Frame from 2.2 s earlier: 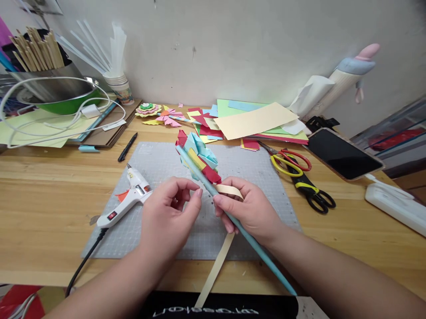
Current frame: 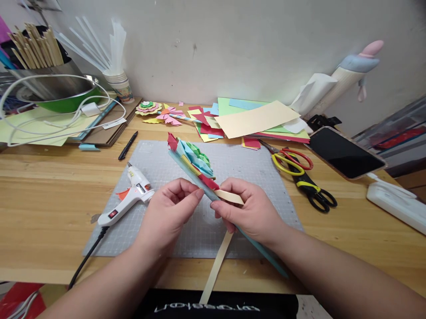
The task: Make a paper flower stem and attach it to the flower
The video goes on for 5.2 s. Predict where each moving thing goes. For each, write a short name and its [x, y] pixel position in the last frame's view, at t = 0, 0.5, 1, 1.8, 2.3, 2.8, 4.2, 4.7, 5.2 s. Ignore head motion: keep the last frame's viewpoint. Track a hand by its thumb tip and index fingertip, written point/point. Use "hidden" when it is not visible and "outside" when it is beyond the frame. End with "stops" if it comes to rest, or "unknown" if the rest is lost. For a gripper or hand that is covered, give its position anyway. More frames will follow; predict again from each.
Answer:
cream paper strip: [226, 241] [227, 241] [227, 240] [232, 241] [229, 241] [233, 241] [240, 242] [237, 242] [236, 242]
left hand: [202, 186]/[194, 194] [203, 189]/[193, 196] [204, 188]/[193, 197] [191, 192]/[197, 184] [190, 189]/[189, 189] [187, 189]/[186, 188] [187, 195]/[201, 185] stops
right hand: [206, 203]/[218, 203] [207, 204]/[215, 205] [207, 203]/[216, 204] [210, 192]/[214, 198] [208, 200]/[215, 202] [208, 196]/[215, 200] [212, 192]/[214, 199] [210, 197]/[218, 202] [210, 197]/[218, 203]

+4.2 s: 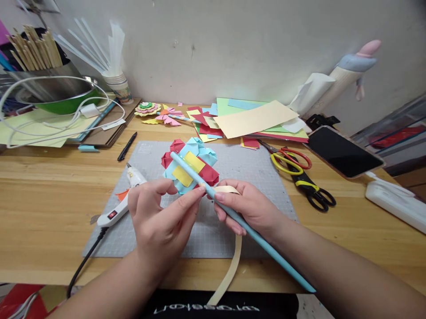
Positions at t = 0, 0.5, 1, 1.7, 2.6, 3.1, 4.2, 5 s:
paper flower with blue stem: [206, 187] [207, 189] [207, 189] [207, 188] [206, 189] [216, 175] [209, 182] [205, 180]
cream paper strip: [238, 241] [235, 242] [235, 242] [234, 241] [234, 242] [235, 232] [233, 223] [228, 224]
left hand: [186, 196]/[200, 185] [184, 198]/[199, 187] [184, 198]/[200, 186] [185, 200]/[203, 191] [186, 200]/[203, 193] [197, 197]/[196, 206] [209, 181]/[215, 185] [208, 179]/[216, 185]
right hand: [211, 192]/[212, 199] [209, 197]/[217, 202] [209, 196]/[217, 202] [208, 195]/[215, 200] [209, 197]/[217, 203] [221, 176]/[217, 187] [217, 186]/[216, 196] [215, 196]/[208, 204]

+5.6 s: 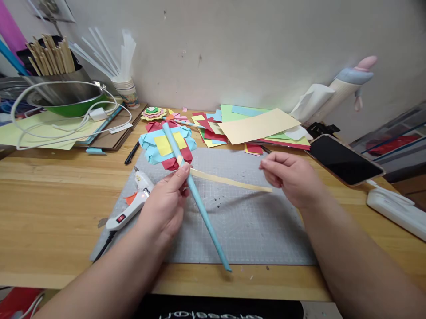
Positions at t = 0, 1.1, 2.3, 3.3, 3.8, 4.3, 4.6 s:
paper flower with blue stem: [184, 168] [3, 62] [173, 166] [179, 173] [179, 173] [175, 170] [173, 169]
cream paper strip: [230, 182] [139, 117] [219, 200] [210, 203] [210, 203] [207, 198] [208, 197]
white hot glue gun: [140, 196] [181, 188] [263, 159] [224, 182] [222, 182] [220, 181] [217, 182]
left hand: [189, 161]/[188, 165] [44, 79]/[32, 78] [178, 161]/[177, 166] [183, 169]/[177, 184] [184, 168]/[176, 183] [179, 163]/[178, 177] [177, 163]/[172, 178]
right hand: [259, 165]/[262, 174] [160, 211]/[164, 209] [268, 152]/[248, 165] [220, 192]/[220, 206] [219, 191]/[222, 211] [218, 190]/[225, 213] [216, 192]/[226, 216]

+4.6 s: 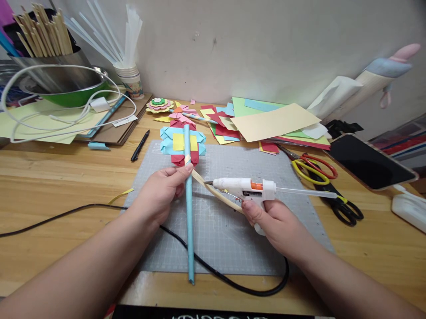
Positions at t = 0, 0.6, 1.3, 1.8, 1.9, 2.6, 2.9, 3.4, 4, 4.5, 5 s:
paper flower with blue stem: [188, 168] [186, 168] [189, 168] [193, 169] [191, 168] [188, 165] [188, 168] [187, 167] [191, 171] [196, 175] [193, 168]
cream paper strip: [228, 202] [229, 202] [236, 210] [237, 209] [233, 206] [225, 234] [226, 235] [222, 236] [205, 247] [174, 273] [260, 246]
white hot glue gun: [250, 190] [246, 190] [262, 174] [265, 171] stops
left hand: [193, 162]/[186, 179] [192, 161]/[182, 178] [195, 163]/[187, 178] [197, 165]/[196, 175] [195, 164]/[194, 173] [194, 161]/[196, 166] [193, 164]/[191, 168] [196, 166]/[191, 169] [199, 171]/[192, 170] [205, 179]/[198, 181] [193, 162]/[194, 168]
right hand: [239, 197]/[250, 224] [238, 198]/[240, 215] [251, 178]/[248, 196] [237, 197]/[232, 188] [226, 210]/[224, 210] [223, 244]/[237, 271] [225, 246]/[241, 270] [222, 250]/[238, 272] [206, 261]/[228, 282] [229, 218]/[222, 252] [198, 220]/[191, 216]

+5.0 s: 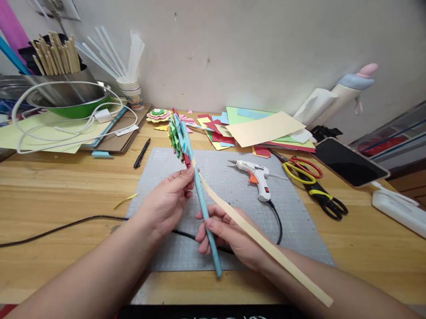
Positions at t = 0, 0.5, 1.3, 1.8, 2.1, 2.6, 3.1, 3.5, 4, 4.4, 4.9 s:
cream paper strip: [256, 236] [244, 196] [243, 188] [253, 191] [261, 195] [274, 213] [275, 234] [178, 251] [279, 252] [242, 178] [238, 180]
left hand: [196, 166]/[196, 172] [196, 170]/[199, 172] [197, 170]/[198, 173] [197, 172]/[198, 176] [200, 174]/[200, 172] [199, 172]/[197, 172] [200, 172]/[196, 173] [198, 171]/[191, 178] [202, 172]/[203, 175] [194, 165]/[196, 166] [197, 166]/[203, 174]
right hand: [201, 217]/[195, 216] [211, 210]/[199, 211] [215, 206]/[219, 210] [237, 179]/[222, 176] [241, 184]/[222, 179] [238, 206]/[215, 192] [216, 222]/[197, 207] [213, 223]/[197, 207] [216, 213]/[223, 182] [217, 204]/[212, 200] [218, 204]/[212, 203]

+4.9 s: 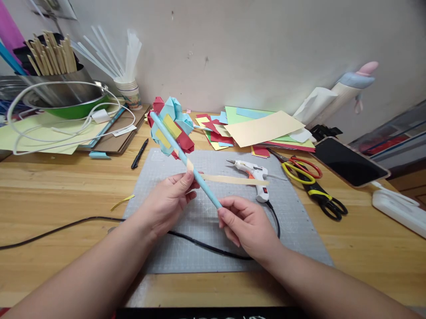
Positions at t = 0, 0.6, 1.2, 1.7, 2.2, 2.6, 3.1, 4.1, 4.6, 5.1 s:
paper flower with blue stem: [190, 168] [191, 169] [193, 164] [188, 164] [193, 171] [192, 171] [182, 165] stops
cream paper strip: [236, 181] [270, 204] [237, 188] [233, 185] [263, 223] [245, 227] [223, 212] stops
white hot glue gun: [256, 171] [256, 171] [256, 171] [256, 171] [254, 171] [255, 162] [245, 173] [236, 184] stops
left hand: [193, 167]/[200, 175] [193, 173]/[199, 178] [196, 172]/[200, 178] [192, 169]/[193, 170] [198, 179]/[201, 180] [198, 181]/[199, 180] [186, 173]/[181, 182] [188, 174]/[188, 179] stops
right hand: [215, 206]/[209, 204] [214, 209]/[206, 211] [213, 206]/[202, 215] [223, 220]/[222, 231] [246, 180]/[262, 184] [260, 162]/[243, 166] [241, 190]/[232, 194] [232, 195]/[232, 211] [231, 196]/[230, 209] [228, 194]/[226, 209]

